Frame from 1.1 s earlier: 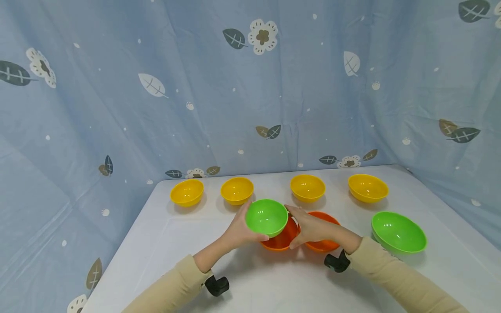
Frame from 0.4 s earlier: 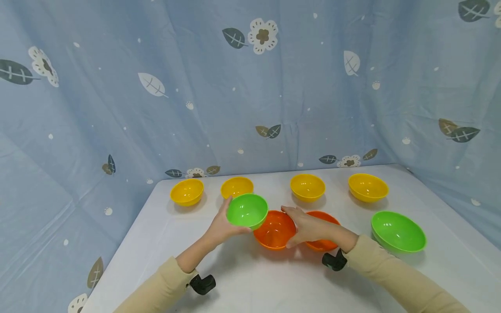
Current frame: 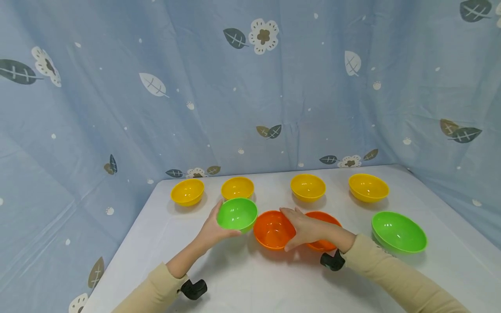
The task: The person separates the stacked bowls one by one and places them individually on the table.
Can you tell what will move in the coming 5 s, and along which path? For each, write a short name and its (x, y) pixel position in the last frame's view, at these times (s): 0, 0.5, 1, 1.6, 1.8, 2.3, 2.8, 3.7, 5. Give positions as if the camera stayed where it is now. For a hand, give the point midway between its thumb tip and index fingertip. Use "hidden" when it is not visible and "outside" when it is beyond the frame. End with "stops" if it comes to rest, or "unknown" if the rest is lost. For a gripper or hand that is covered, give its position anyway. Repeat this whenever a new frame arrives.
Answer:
small green bowl: (237, 216) (234, 223) (234, 226) (234, 229) stops
left hand: (228, 217) (225, 224) (225, 228) (225, 232) (224, 233) (224, 236) (228, 224) (267, 228) (277, 229)

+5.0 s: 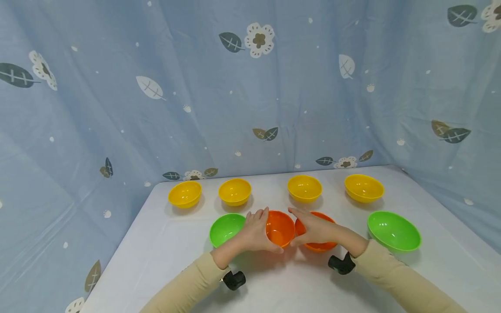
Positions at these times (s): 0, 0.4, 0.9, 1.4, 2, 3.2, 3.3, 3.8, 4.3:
small orange bowl: (276, 230) (272, 220) (257, 210) (235, 209) (210, 211) (183, 227) (182, 228) (179, 231) (179, 231)
left hand: (274, 230) (268, 219) (253, 210) (229, 210) (203, 211) (175, 229) (174, 231) stops
right hand: (288, 227) (297, 223) (310, 220) (322, 218) (327, 219) (333, 222) unknown

